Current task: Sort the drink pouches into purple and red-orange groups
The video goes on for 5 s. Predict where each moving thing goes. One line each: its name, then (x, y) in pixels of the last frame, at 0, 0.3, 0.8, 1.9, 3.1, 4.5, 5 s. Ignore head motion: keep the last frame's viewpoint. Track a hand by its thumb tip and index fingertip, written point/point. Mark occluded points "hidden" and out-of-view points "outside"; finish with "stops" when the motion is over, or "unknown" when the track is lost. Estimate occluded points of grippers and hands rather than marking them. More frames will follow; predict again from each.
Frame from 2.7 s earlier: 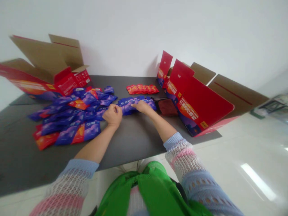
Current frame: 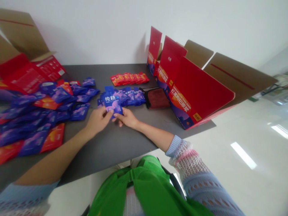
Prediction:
purple drink pouch: (112, 103) (109, 102) (107, 106) (133, 91) (139, 96) stops
purple drink pouch: (34, 142) (34, 142) (34, 142) (34, 142) (34, 142) (93, 111) (118, 101)
right hand: (109, 114)/(115, 113) (111, 113)/(115, 113) (116, 114)/(114, 109) (142, 90)/(138, 94) (146, 89)/(144, 89) (114, 116)/(113, 115) (117, 111)/(124, 116)

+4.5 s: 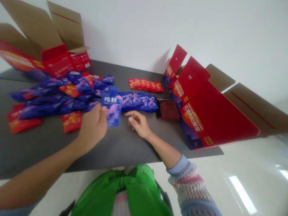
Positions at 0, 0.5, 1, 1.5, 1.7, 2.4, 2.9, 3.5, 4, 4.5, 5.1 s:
purple drink pouch: (111, 108) (133, 104) (129, 103) (140, 113) (141, 116) (134, 107) (160, 103) (152, 103) stops
left hand: (104, 108)/(104, 115) (132, 109)/(133, 111) (133, 111)/(131, 111) (139, 118)/(138, 115) (143, 123)/(140, 123) (140, 120)/(138, 123) (143, 128)/(144, 131) (143, 128)/(144, 131) (140, 136)/(142, 137) (71, 107)/(62, 111) (86, 120)/(52, 119)
right hand: (128, 117)/(126, 116) (130, 113)/(134, 119) (130, 112)/(134, 117) (139, 104)/(142, 109) (144, 101)/(147, 114) (137, 107)/(138, 114) (165, 97)/(164, 102) (156, 97)/(157, 100) (156, 103)/(156, 106) (159, 109)/(158, 110) (156, 113)/(153, 112)

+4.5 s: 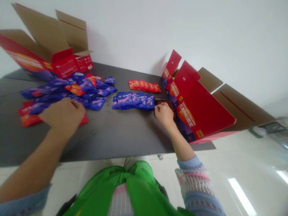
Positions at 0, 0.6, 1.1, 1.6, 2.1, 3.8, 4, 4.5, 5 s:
red-orange drink pouch: (84, 119) (78, 116) (77, 134) (132, 106) (134, 98) (136, 107) (135, 106) (137, 108) (140, 116)
left hand: (78, 104)/(70, 108) (90, 117)/(60, 116) (77, 132)/(68, 136) (128, 115)/(125, 114) (133, 110)/(131, 109) (132, 115)/(132, 119) (131, 115)/(131, 119) (132, 117)/(131, 122) (135, 122)/(130, 128)
right hand: (157, 107)/(156, 108) (154, 111)/(152, 110) (139, 119)/(135, 120) (129, 123)/(128, 117) (130, 109)/(131, 113) (131, 113)/(132, 116) (131, 112)/(133, 116) (140, 104)/(141, 115) (141, 106)/(145, 115)

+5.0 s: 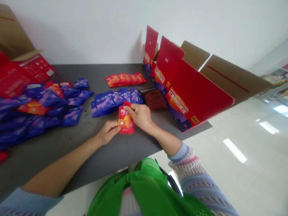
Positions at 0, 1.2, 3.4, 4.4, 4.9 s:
red-orange drink pouch: (126, 119) (121, 107) hidden (140, 79) (140, 79)
purple drink pouch: (72, 116) (72, 116) (72, 116) (73, 112) (84, 128)
left hand: (122, 127)/(119, 134) (114, 119)/(116, 130) (126, 132)/(122, 137) (80, 116)/(72, 114) (87, 135)/(75, 133)
right hand: (123, 106)/(132, 115) (123, 108)/(125, 116) unknown

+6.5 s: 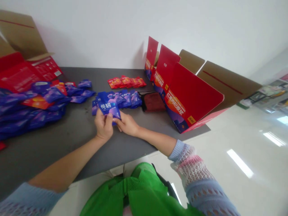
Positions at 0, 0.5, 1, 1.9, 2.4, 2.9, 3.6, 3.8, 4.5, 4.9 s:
purple drink pouch: (108, 107) (119, 108) (117, 108) (123, 114) (128, 116) (119, 113) (126, 103) (136, 98) stops
left hand: (111, 113)/(111, 111) (121, 116)/(119, 112) (123, 119)/(121, 120) (122, 119)/(122, 125) (126, 123)/(121, 132) (115, 112)/(116, 120) (118, 114)/(119, 120) (125, 123)/(125, 125) stops
right hand: (112, 120)/(111, 118) (120, 114)/(119, 119) (119, 114)/(120, 118) unknown

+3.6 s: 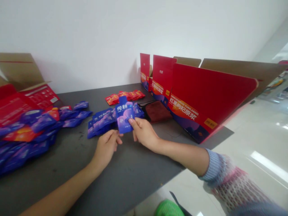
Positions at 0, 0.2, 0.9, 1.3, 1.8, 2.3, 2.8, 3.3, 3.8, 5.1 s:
purple drink pouch: (125, 116) (136, 108) (137, 110) stops
purple drink pouch: (44, 122) (44, 122) (44, 122) (44, 122) (44, 122) (45, 120) (45, 118) (55, 118) (68, 117) (120, 121)
left hand: (118, 131)/(120, 138) (127, 141)/(128, 144) (129, 142)/(129, 144) (129, 142)/(129, 144) (128, 142)/(128, 145) (54, 123)/(52, 125) (56, 111)/(21, 117) unknown
right hand: (129, 119)/(133, 132) (137, 106)/(142, 121) (136, 105)/(141, 106) (131, 106)/(138, 106) (125, 112)/(133, 101) (112, 129)/(104, 111) (110, 163)/(95, 150) (118, 142)/(109, 128) (120, 128)/(117, 130) (113, 143)/(122, 143)

